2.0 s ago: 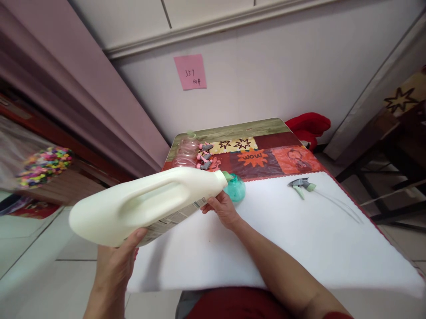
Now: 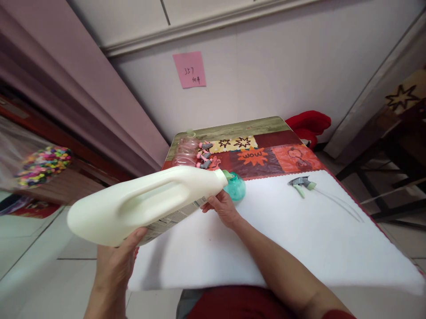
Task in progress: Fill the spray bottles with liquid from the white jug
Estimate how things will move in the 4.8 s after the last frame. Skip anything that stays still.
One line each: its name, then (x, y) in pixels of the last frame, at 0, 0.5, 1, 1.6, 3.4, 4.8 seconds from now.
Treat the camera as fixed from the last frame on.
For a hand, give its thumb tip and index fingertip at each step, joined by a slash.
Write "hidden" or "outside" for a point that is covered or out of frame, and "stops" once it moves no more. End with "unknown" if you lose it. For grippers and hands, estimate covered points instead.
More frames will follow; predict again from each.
white jug with green spout: (148, 206) (148, 205) (157, 205) (148, 185) (156, 186) (156, 186)
gray and green trigger spray head with tube: (302, 183) (302, 183) (302, 183) (302, 183) (302, 183) (373, 46)
left hand: (148, 223)/(124, 199) (149, 223)/(129, 202) (151, 225)/(140, 207) (144, 209)/(154, 198) (246, 196)/(223, 175) (222, 189)/(238, 174)
right hand: (207, 198)/(205, 193) (207, 198)/(206, 194) (206, 199)/(207, 192) (142, 202)/(153, 154) (326, 169)/(323, 162) (317, 83)/(301, 81)

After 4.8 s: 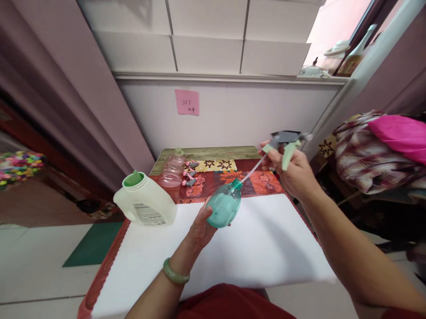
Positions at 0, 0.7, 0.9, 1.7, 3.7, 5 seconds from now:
green translucent spray bottle: (224, 205) (223, 208) (223, 210) (221, 207) (220, 194) (218, 195)
gray and green trigger spray head with tube: (285, 143) (252, 162) (244, 173) (248, 172) hidden (242, 171)
left hand: (212, 205)/(223, 194) (207, 199)/(234, 209) (207, 198)/(233, 208) (208, 195)/(230, 205) (218, 208)/(202, 185) (207, 192)/(217, 186)
right hand: (264, 154)/(260, 148) (239, 171)/(232, 171) (234, 179)/(228, 178) (238, 170)/(229, 177) unknown

